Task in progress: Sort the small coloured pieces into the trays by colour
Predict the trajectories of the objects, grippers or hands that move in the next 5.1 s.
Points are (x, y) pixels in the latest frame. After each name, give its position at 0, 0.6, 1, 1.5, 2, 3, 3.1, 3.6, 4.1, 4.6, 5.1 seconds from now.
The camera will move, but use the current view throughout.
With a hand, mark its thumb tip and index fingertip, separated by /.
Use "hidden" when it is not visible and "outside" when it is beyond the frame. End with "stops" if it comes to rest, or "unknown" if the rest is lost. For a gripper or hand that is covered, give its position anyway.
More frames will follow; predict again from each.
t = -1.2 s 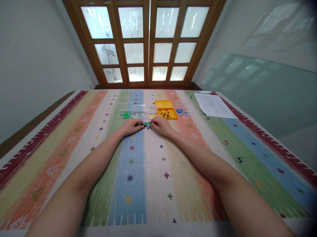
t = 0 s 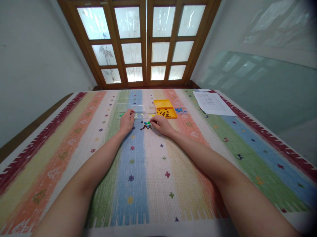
left hand: (133, 115)/(135, 113) (141, 120)/(143, 119) (143, 125)/(147, 125) (143, 125)/(146, 125) (143, 124)/(145, 125) (143, 124)/(148, 122) (143, 125)/(149, 123) (144, 125)/(145, 125) (144, 125)/(144, 126) (140, 123)/(141, 124) (138, 125)/(140, 126)

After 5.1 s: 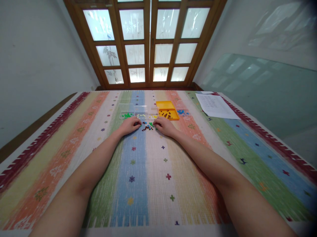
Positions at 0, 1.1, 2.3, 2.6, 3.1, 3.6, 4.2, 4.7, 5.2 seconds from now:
small green piece: (140, 124) (124, 114) hidden hidden hidden hidden hidden hidden hidden
small white piece: hidden hidden hidden (153, 129) (151, 124) (138, 115) hidden hidden hidden
left hand: (140, 126)/(141, 126) (124, 114)/(125, 111) (149, 128)/(150, 129) (153, 130)/(153, 132) (150, 126)/(151, 126) (138, 116)/(139, 116) (145, 123)/(145, 123) stops

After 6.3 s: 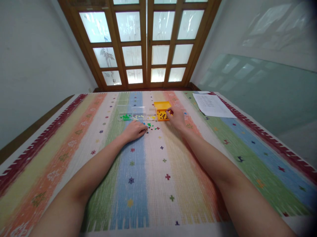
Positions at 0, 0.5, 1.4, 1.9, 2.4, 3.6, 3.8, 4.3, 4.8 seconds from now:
small blue piece: (167, 112) (183, 110) hidden hidden hidden hidden hidden hidden hidden
small white piece: hidden hidden (148, 129) (146, 127) (136, 116) hidden hidden hidden hidden
small white piece: hidden hidden hidden hidden hidden (145, 126) (144, 125) (136, 115) hidden
left hand: (146, 131)/(147, 132) (145, 130)/(147, 132) (146, 130)/(147, 132) (146, 128)/(147, 129) (136, 117)/(136, 117) (143, 127)/(146, 127) (143, 127)/(145, 127) (135, 116)/(136, 116) (136, 117)/(136, 116)
right hand: (168, 112)/(167, 112) (184, 108)/(183, 109) (171, 111)/(170, 112) (164, 113)/(163, 115) (159, 117)/(158, 118) (159, 118)/(158, 119) (158, 118)/(158, 119) (156, 120)/(155, 121) (152, 124)/(152, 126)

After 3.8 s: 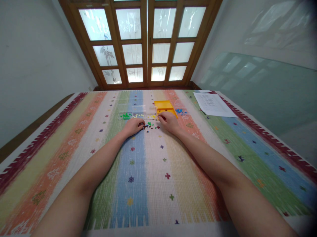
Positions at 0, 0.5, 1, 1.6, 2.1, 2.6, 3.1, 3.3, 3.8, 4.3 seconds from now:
small white piece: (144, 124) (136, 114) hidden hidden hidden hidden hidden hidden hidden hidden
small green piece: hidden hidden hidden (141, 125) (131, 114) (127, 113) hidden hidden hidden hidden
small green piece: hidden hidden hidden hidden hidden hidden (140, 125) (140, 125) (128, 114) (126, 114)
left hand: (143, 126)/(145, 126) (135, 116)/(136, 115) (136, 116)/(137, 115) (141, 127)/(142, 128) (130, 115)/(131, 115) (127, 113)/(127, 113) (139, 127)/(141, 126) (140, 126)/(141, 126) (128, 115)/(129, 114) (125, 115)/(126, 115)
right hand: (159, 117)/(158, 118) (157, 119)/(155, 121) (153, 123)/(152, 125) (154, 123)/(153, 125) (153, 123)/(153, 126) (153, 123)/(153, 126) (154, 123)/(153, 126) (153, 123)/(153, 126) (156, 122)/(153, 122) (155, 124)/(152, 125)

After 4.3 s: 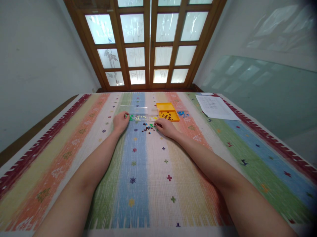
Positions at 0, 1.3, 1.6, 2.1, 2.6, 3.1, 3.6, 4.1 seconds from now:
small dark brown piece: hidden (153, 130) (151, 130) (157, 121) (162, 117) hidden hidden hidden
small dark brown piece: hidden hidden hidden hidden hidden (154, 130) (160, 119) (166, 116)
left hand: (128, 116)/(129, 116) (138, 120)/(139, 120) (138, 120)/(139, 120) (138, 121)/(139, 120) (138, 120)/(139, 119) (137, 120)/(138, 119) (137, 120)/(139, 120) (150, 128)/(151, 129)
right hand: (157, 126)/(154, 127) (154, 130)/(151, 130) (152, 131)/(151, 131) (158, 121)/(157, 123) (163, 118)/(162, 119) (156, 130)/(155, 130) (161, 119)/(161, 120) (168, 116)/(167, 115)

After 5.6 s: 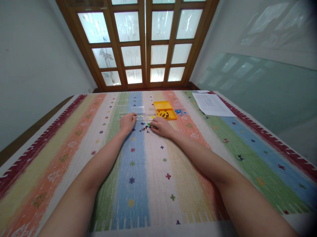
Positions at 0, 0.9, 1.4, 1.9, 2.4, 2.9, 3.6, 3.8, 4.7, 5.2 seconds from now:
small dark brown piece: (150, 127) (150, 128) (166, 113) hidden hidden hidden hidden hidden hidden hidden
small white piece: hidden hidden hidden (147, 125) (144, 124) (138, 117) hidden hidden hidden hidden
left hand: (136, 117)/(136, 116) (138, 119)/(139, 117) (149, 127)/(151, 127) (145, 125)/(148, 125) (144, 125)/(145, 125) (137, 117)/(137, 117) (136, 118)/(137, 117) (137, 118)/(138, 117) (146, 132)/(148, 132) (147, 131)/(148, 132)
right hand: (151, 128)/(150, 128) (150, 128)/(151, 128) (167, 112)/(166, 112) (166, 113)/(164, 113) (165, 114)/(163, 114) (160, 117)/(158, 117) (151, 127)/(148, 128) (149, 131)/(145, 132) (151, 128)/(150, 129) (151, 128)/(151, 129)

